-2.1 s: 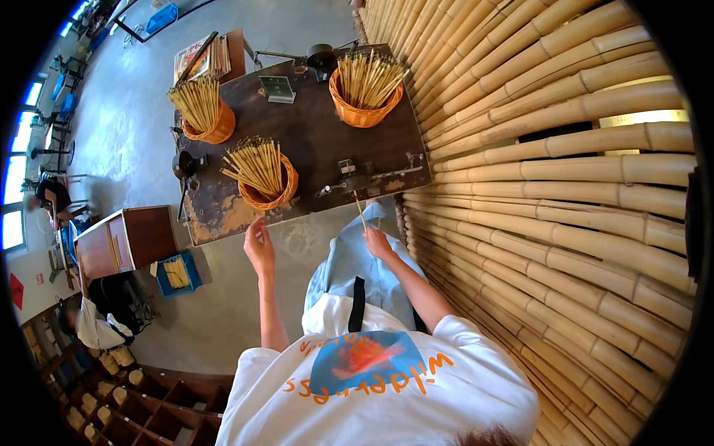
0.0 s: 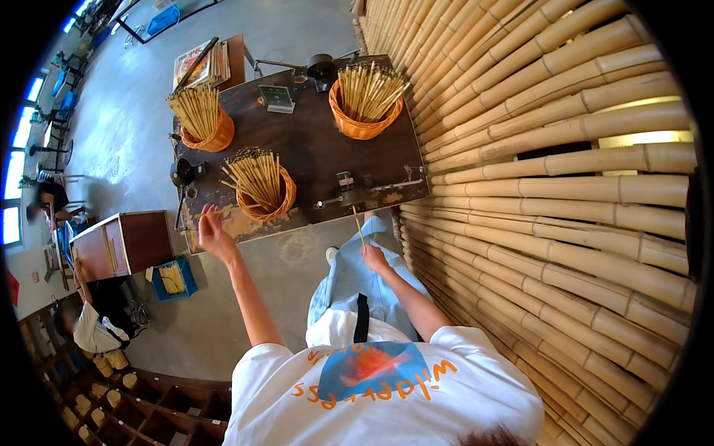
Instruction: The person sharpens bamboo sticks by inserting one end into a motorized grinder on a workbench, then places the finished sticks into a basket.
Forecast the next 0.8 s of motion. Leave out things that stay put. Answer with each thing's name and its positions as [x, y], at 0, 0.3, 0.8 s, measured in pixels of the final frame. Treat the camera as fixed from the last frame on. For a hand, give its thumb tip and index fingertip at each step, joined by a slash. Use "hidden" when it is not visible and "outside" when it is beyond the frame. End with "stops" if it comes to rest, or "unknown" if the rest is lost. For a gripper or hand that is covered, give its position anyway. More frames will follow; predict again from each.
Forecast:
thin bamboo stick: [359, 229] [402, 164] [390, 110]
thin bamboo stick: hidden [207, 241] [293, 232]
left hand: [209, 213]/[207, 206] [203, 243]/[204, 234] [269, 231]/[272, 223]
right hand: [363, 251]/[363, 254] [384, 173]/[379, 174] [344, 192]/[346, 181]

